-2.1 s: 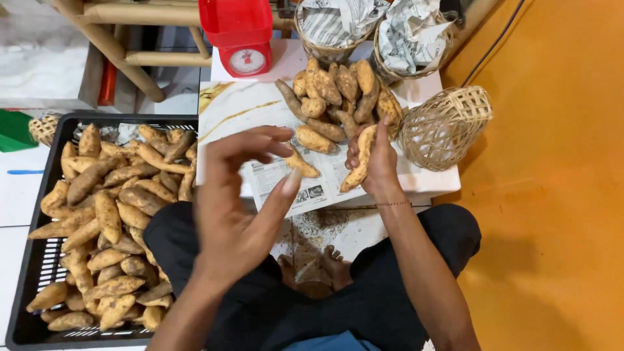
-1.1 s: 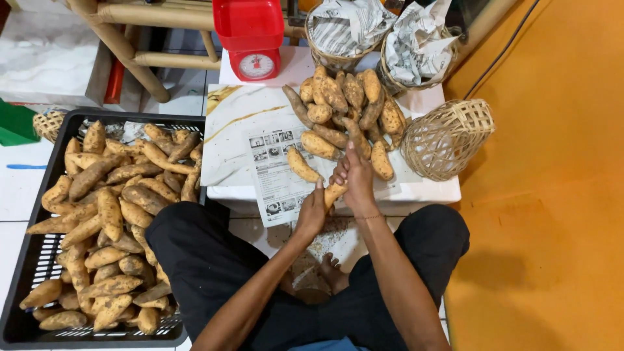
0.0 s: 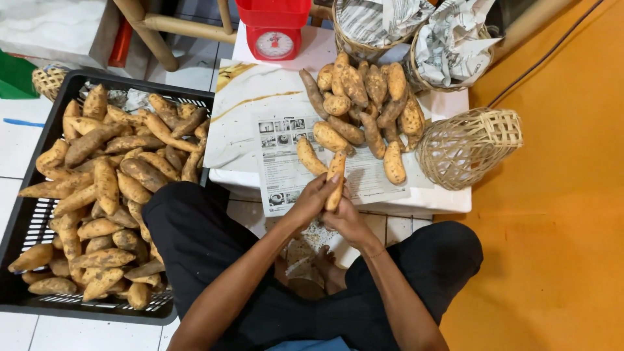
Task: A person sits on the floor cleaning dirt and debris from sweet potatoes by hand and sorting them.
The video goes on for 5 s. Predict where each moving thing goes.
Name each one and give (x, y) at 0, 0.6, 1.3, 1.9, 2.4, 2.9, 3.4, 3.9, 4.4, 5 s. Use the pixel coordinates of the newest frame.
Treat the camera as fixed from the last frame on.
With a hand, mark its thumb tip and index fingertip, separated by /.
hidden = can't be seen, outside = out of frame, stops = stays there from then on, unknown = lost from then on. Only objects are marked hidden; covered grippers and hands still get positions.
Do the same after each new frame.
slender curved sweet potato: (336, 179) (344, 182) (362, 189) (358, 185) (350, 182) (353, 178) (355, 184) (354, 190) (353, 180) (345, 183)
left hand: (341, 173)/(346, 181) (336, 184)/(341, 200) (353, 208)/(354, 192) (348, 207)/(349, 193) (343, 185)/(350, 201) (342, 182)/(349, 195) (356, 194)/(351, 195) (343, 187)/(348, 193) (339, 182)/(338, 201) (333, 184)/(333, 206)
right hand: (322, 215)/(319, 206) (334, 187)/(345, 183) (366, 173)/(368, 180) (351, 176)/(354, 184) (357, 164)/(351, 163) (373, 158)/(353, 167) (378, 161)/(361, 173) (372, 159)/(358, 180) (347, 171)/(349, 173) (334, 182)/(346, 169)

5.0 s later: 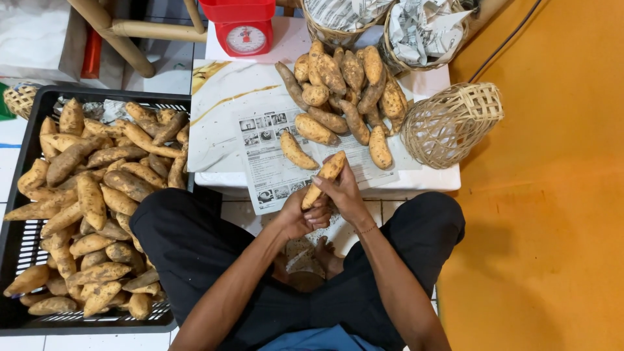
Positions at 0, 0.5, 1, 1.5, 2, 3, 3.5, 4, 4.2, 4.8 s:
slender curved sweet potato: (325, 177) (339, 181) (332, 185) (334, 187) (325, 176) (309, 170) (328, 178) (335, 181) (332, 170) (332, 176)
left hand: (313, 179)/(315, 202) (331, 183)/(338, 201) (320, 175)/(322, 212) (325, 175)/(336, 202) (310, 173)/(321, 185) (290, 163)/(314, 176) (309, 169)/(319, 183) (324, 183)/(324, 184) (320, 180)/(319, 179) (332, 197)/(321, 184)
right hand: (312, 178)/(323, 163) (364, 152)/(349, 170) (362, 152)/(348, 170) (356, 153)/(342, 162) (323, 165)/(329, 153) (362, 155)/(353, 182) (324, 169)/(327, 157) (352, 158)/(340, 172) (324, 168)/(330, 159) (324, 170)/(334, 163)

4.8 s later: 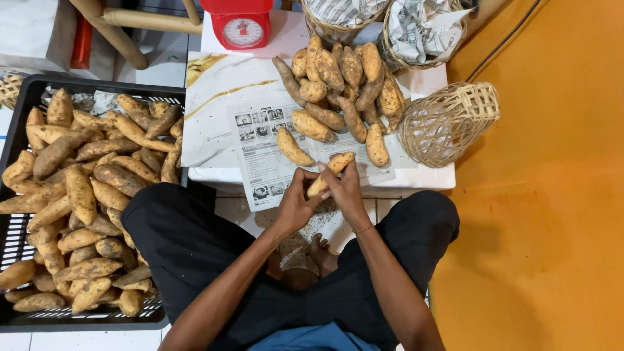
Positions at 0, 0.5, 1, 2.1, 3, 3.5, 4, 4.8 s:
slender curved sweet potato: (330, 173) (329, 176) (319, 166) (327, 175) (324, 175) (331, 183) (334, 186) (330, 177)
left hand: (329, 194)/(318, 181) (330, 197)/(322, 178) (286, 153)/(311, 166) (314, 172)/(322, 182) (310, 169)/(320, 190) (319, 177)/(328, 194) (327, 185)/(330, 186) (319, 177)/(327, 184)
right hand: (321, 166)/(331, 160) (348, 153)/(333, 163) (300, 188)/(326, 141) (339, 157)/(336, 159) (309, 178)/(330, 145) (354, 150)/(337, 164) (354, 153)/(341, 165) (362, 151)/(343, 161)

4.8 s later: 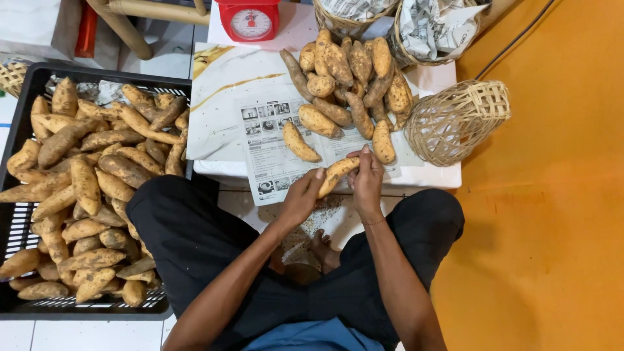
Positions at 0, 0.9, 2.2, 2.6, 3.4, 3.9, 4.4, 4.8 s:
left hand: (324, 173)/(331, 180) (334, 192)/(330, 170) (328, 175)/(333, 185) (307, 160)/(316, 178) (315, 171)/(322, 182) (318, 171)/(327, 193) (332, 191)/(340, 177) (325, 175)/(323, 168)
right hand: (368, 147)/(349, 157) (336, 157)/(341, 152) (362, 148)/(348, 175) (312, 171)/(328, 151) (319, 164)/(335, 148) (366, 148)/(346, 165) (349, 152)/(344, 149) (336, 160)/(338, 159)

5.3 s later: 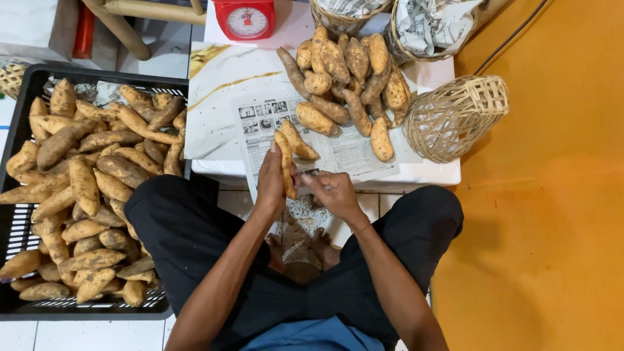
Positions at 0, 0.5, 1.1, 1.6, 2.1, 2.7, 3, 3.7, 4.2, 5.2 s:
slender curved sweet potato: (286, 163) (324, 174) (321, 172) (328, 174) (322, 180) (323, 172) (325, 172) (326, 179) (314, 172) (320, 165)
left hand: (273, 145)/(289, 153) (327, 183)/(326, 161) (331, 193)/(323, 169) (333, 188)/(334, 179) (312, 168)/(325, 195) (313, 167)/(317, 175) (315, 168)/(320, 177) (325, 179)/(326, 175) (317, 185)/(308, 170) (320, 166)/(312, 173)
right hand: (307, 180)/(313, 197) (327, 159)/(329, 152) (322, 160)/(328, 155) (349, 150)/(347, 164) (333, 164)/(324, 156) (333, 155)/(322, 161) (332, 159)/(324, 164) (338, 152)/(329, 168) (327, 151)/(319, 158) (331, 149)/(333, 157)

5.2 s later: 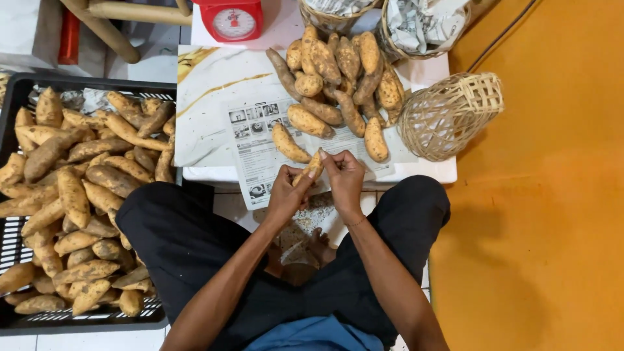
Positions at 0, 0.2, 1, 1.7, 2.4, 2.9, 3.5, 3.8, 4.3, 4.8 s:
slender curved sweet potato: (311, 169) (317, 170) (310, 177) (326, 176) (330, 172) (324, 167) (326, 165) (331, 176) (310, 163) (293, 170)
left hand: (311, 170)/(304, 176) (309, 167)/(307, 178) (300, 165)/(305, 176) (321, 193)/(322, 168) (319, 189)/(315, 166) (322, 193)/(310, 163) (320, 192)/(314, 171) (316, 182)/(325, 176) (280, 158)/(293, 165) (253, 148)/(282, 153)
right hand: (321, 152)/(324, 160) (328, 149)/(326, 155) (324, 147)/(317, 160) (351, 141)/(334, 154) (356, 140)/(335, 151) (320, 155)/(326, 150) (313, 160)/(328, 143) (361, 140)/(344, 159) (322, 154)/(322, 153) (300, 189)/(296, 175)

